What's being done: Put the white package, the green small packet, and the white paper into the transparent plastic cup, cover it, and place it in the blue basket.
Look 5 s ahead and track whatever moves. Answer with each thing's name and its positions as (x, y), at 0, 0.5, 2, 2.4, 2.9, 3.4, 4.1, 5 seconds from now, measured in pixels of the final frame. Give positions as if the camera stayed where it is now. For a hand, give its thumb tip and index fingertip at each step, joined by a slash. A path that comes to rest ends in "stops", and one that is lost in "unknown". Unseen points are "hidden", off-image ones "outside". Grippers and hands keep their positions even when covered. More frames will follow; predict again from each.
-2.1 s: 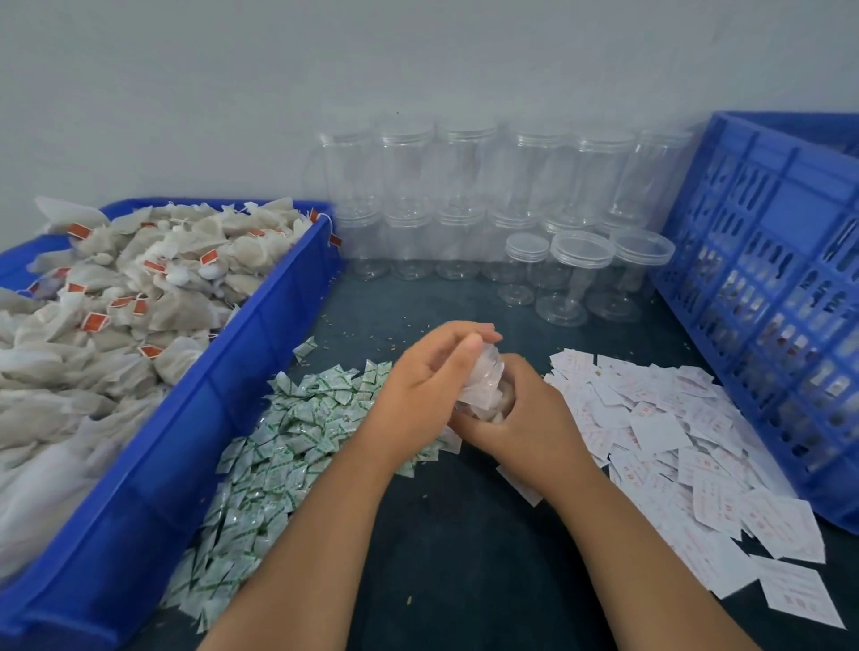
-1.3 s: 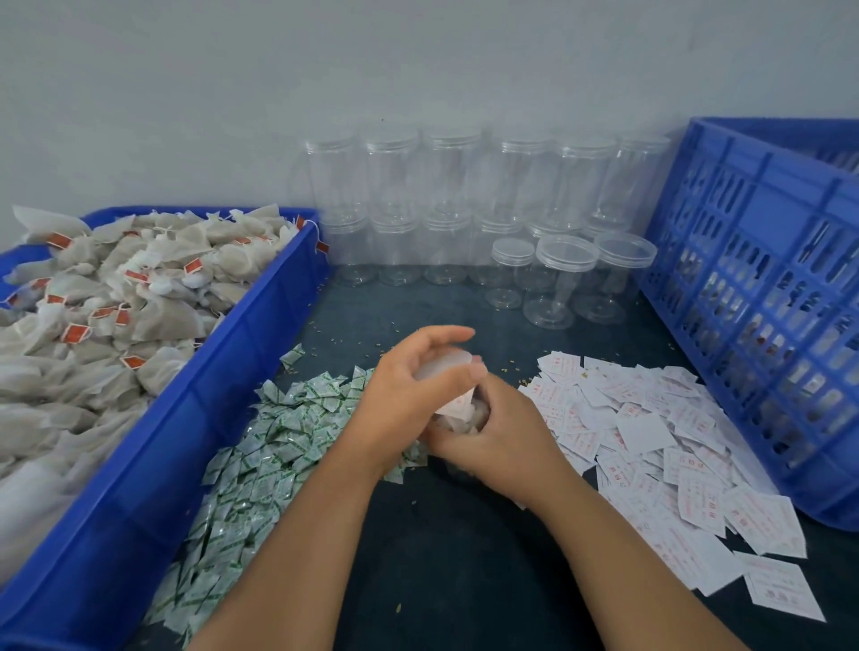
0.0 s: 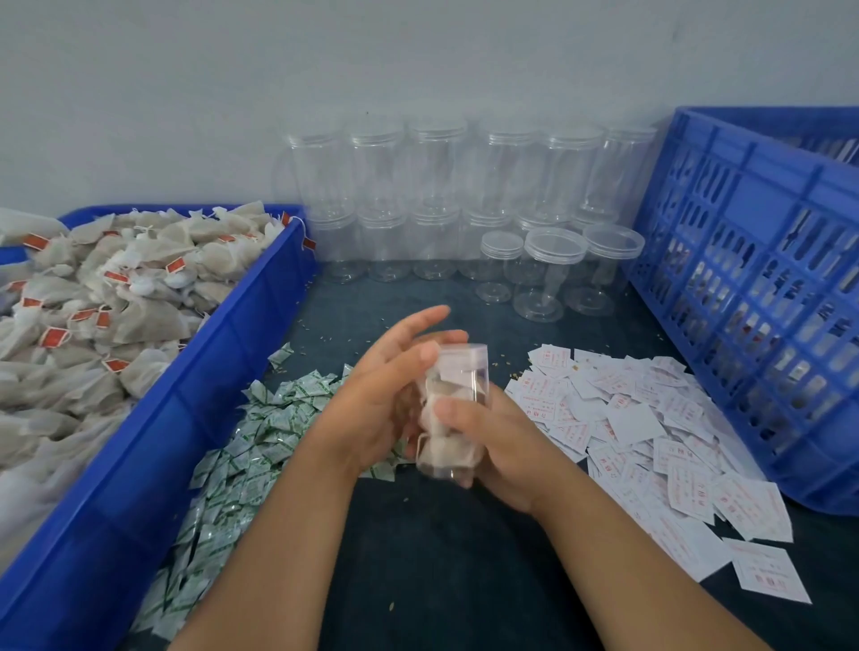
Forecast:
small clear jar filled with tea bags: (452, 416) (446, 416) outside outside hidden hidden hidden hidden
small clear plastic lid: (458, 357) (437, 366) outside hidden hidden hidden hidden hidden
small clear plastic jar: (498, 271) (498, 271) (498, 271) (498, 271) (498, 271) (498, 271) (498, 271) (465, 269)
small clear plastic lid: (502, 243) (502, 243) (502, 243) (502, 243) (502, 243) (502, 243) (502, 243) (467, 244)
left hand: (448, 349)/(451, 316) (468, 364)/(463, 335) (798, 401)/(795, 385) (852, 393)/(857, 349) (851, 391)/outside (855, 392)/outside (488, 359)/(488, 380) (430, 344)/(430, 365)
right hand: (422, 407)/(410, 402) (414, 420)/(418, 398) outside outside unknown

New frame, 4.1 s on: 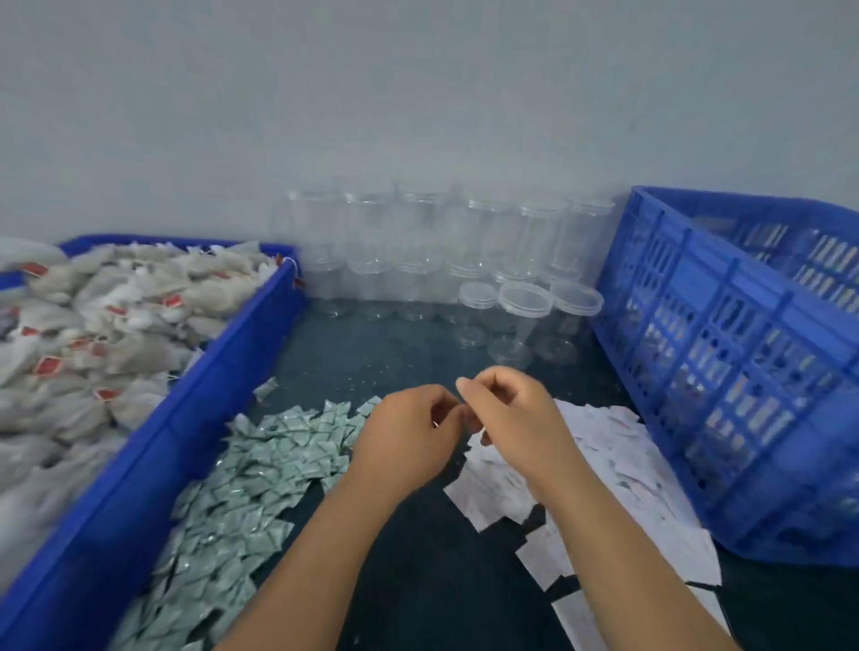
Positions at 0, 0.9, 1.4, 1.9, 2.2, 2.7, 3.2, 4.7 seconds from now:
small clear plastic jar: (474, 318) (445, 314) (413, 405) (421, 415) (432, 416) (474, 382) (442, 398) (440, 401)
small clear plastic lid: (478, 293) (447, 292) (407, 362) (394, 387) (406, 394) (409, 446) (402, 449) (402, 449)
left hand: (458, 405)/(457, 425) (407, 387)/(406, 406) (378, 351)/(375, 328) (433, 377)/(403, 355) (432, 394)/(413, 347) (400, 404)/(388, 432) (379, 321)/(376, 340) (324, 389)/(322, 388)
right hand: (460, 383)/(468, 408) (426, 317)/(460, 321) (401, 425)/(396, 384) (389, 440)/(410, 401) (395, 440)/(423, 407) (432, 392)/(467, 375) (409, 419)/(439, 380) (405, 421)/(431, 394)

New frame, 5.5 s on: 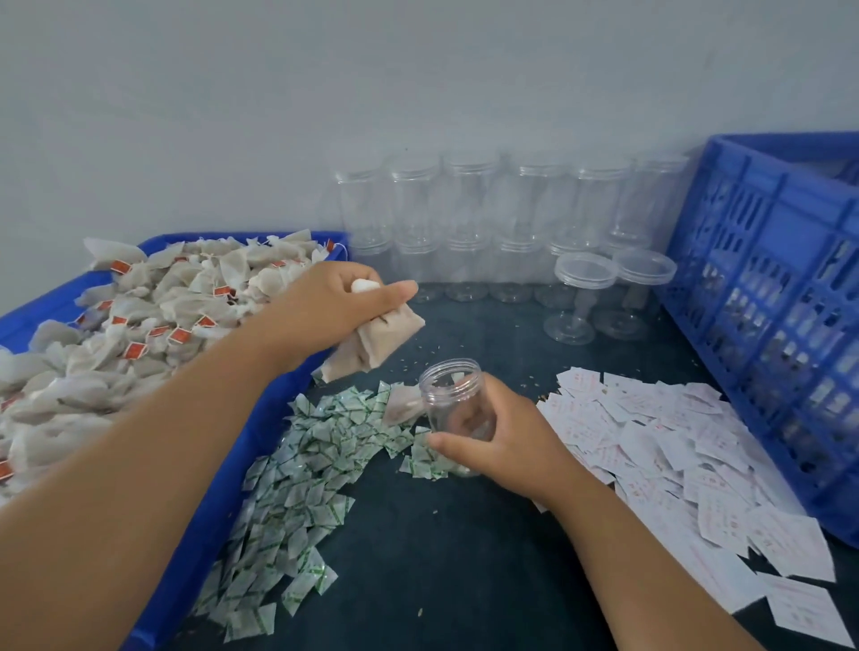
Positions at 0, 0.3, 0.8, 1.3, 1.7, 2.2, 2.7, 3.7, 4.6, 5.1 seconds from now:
small clear plastic jar: (458, 409) (452, 419) (463, 409) (461, 410) (459, 402) (457, 403) (455, 402) (456, 401) (496, 370) (463, 396)
bunch of white tea bags with red tags: (374, 336) (415, 373) (437, 370) (435, 378) (426, 362) (436, 382) (432, 385) (445, 379) (498, 376) (462, 380)
left hand: (414, 280)/(384, 316) (460, 344)/(428, 346) (452, 381)/(430, 368) (434, 380)/(450, 350) (433, 327)/(419, 322) (440, 364)/(458, 332) (438, 369)/(451, 355) (456, 370)/(466, 339) (440, 405)/(417, 396) (441, 324)/(434, 306)
right hand: (425, 438)/(444, 396) (419, 444)/(439, 411) (427, 433)/(449, 382) (424, 433)/(444, 390) (426, 428)/(448, 391) (425, 427)/(443, 387) (425, 431)/(446, 385) (421, 433)/(445, 387) (461, 388)/(491, 364) (429, 418)/(460, 377)

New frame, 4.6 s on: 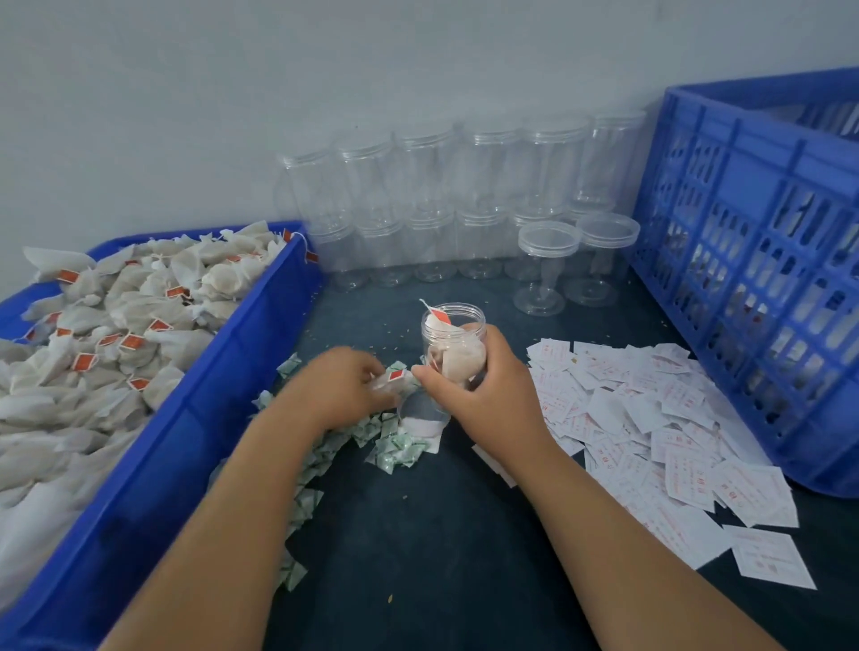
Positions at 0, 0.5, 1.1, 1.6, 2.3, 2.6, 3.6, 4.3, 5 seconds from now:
small clear plastic jar: (454, 349) (423, 378) (443, 372) (448, 358) (423, 379) (421, 381) (522, 315) (504, 325) (447, 364)
bunch of white tea bags with red tags: (456, 354) (419, 362) (448, 380) (450, 359) (427, 383) (426, 385) (523, 321) (505, 328) (452, 372)
small green packet: hidden hidden hidden (371, 392) hidden hidden (514, 290) hidden hidden
white paper slip with red print: hidden hidden hidden hidden hidden hidden (503, 449) (412, 364) (444, 348)
left hand: (406, 389)/(384, 382) (391, 306)/(382, 288) (437, 349)/(435, 393) (378, 399)/(366, 386) (410, 345)/(403, 347) (410, 352)/(402, 344) (501, 413)/(494, 424) (412, 342)/(401, 323) (426, 340)/(439, 378)
right hand: (417, 370)/(450, 343) (388, 404)/(420, 359) (407, 400)/(432, 362) (412, 379)/(442, 350) (389, 410)/(413, 358) (385, 412)/(408, 353) (484, 318)/(517, 303) (468, 333)/(493, 309) (416, 392)/(434, 346)

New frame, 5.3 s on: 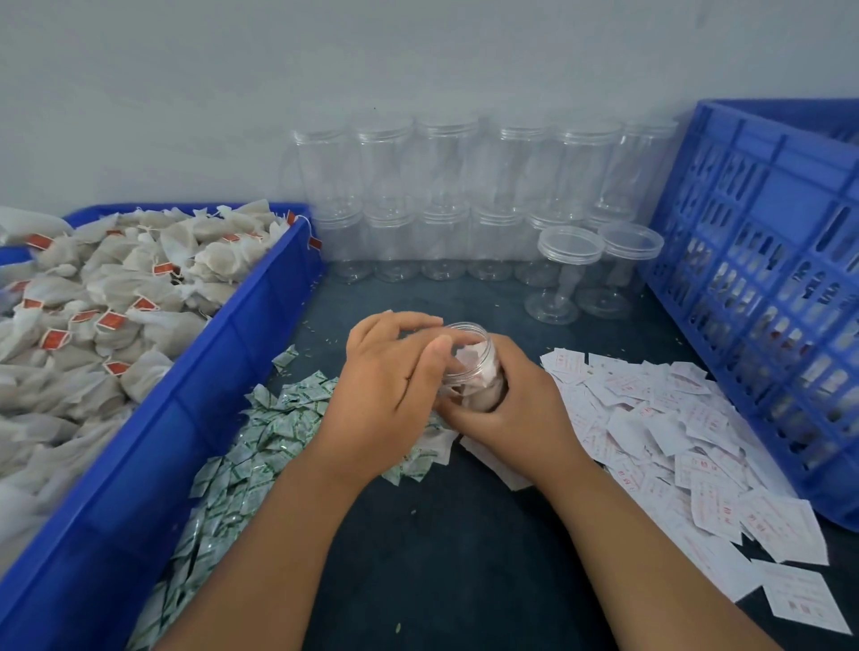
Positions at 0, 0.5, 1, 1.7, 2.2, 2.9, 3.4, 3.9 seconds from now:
small clear plastic jar: (472, 369) (513, 341) (486, 357) (446, 406) (448, 406) (438, 422) (445, 440) (432, 428)
small clear plastic lid: (436, 416) (439, 414) (412, 364) (435, 354) (443, 344) (431, 360) (428, 367) (426, 365)
bunch of white tea bags with red tags: (476, 380) (515, 352) (489, 366) (447, 409) (448, 413) (439, 429) (444, 447) (432, 437)
white paper slip with red print: (468, 356) (517, 318) (490, 335) hidden hidden hidden hidden hidden
left hand: (433, 331)/(470, 353) (455, 424)/(432, 389) (446, 352)/(424, 344) (430, 324)/(466, 331) (436, 333)/(451, 311) (448, 357)/(451, 318) (441, 366)/(481, 328) (445, 358)/(452, 332)
right hand: (433, 400)/(453, 345) (473, 358)/(502, 331) (452, 376)/(473, 343) (409, 434)/(424, 396) (414, 409)/(407, 397) (412, 417)/(404, 414) (418, 421)/(390, 441) (404, 425)/(401, 424)

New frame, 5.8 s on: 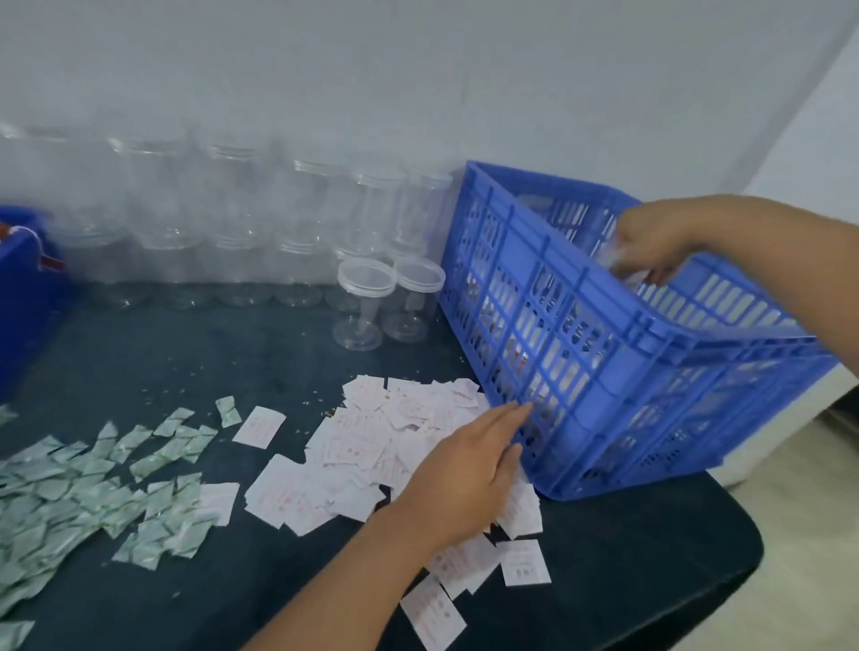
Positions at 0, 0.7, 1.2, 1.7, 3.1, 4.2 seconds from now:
large clear plastic jar with lid: (362, 303) (362, 303) (362, 303) (362, 303) (242, 403) (248, 419)
left hand: (515, 442)/(524, 398) (511, 438)/(508, 398) (493, 410)/(487, 388) (323, 354)/(334, 374) (250, 373)/(202, 328) (249, 425)/(206, 311)

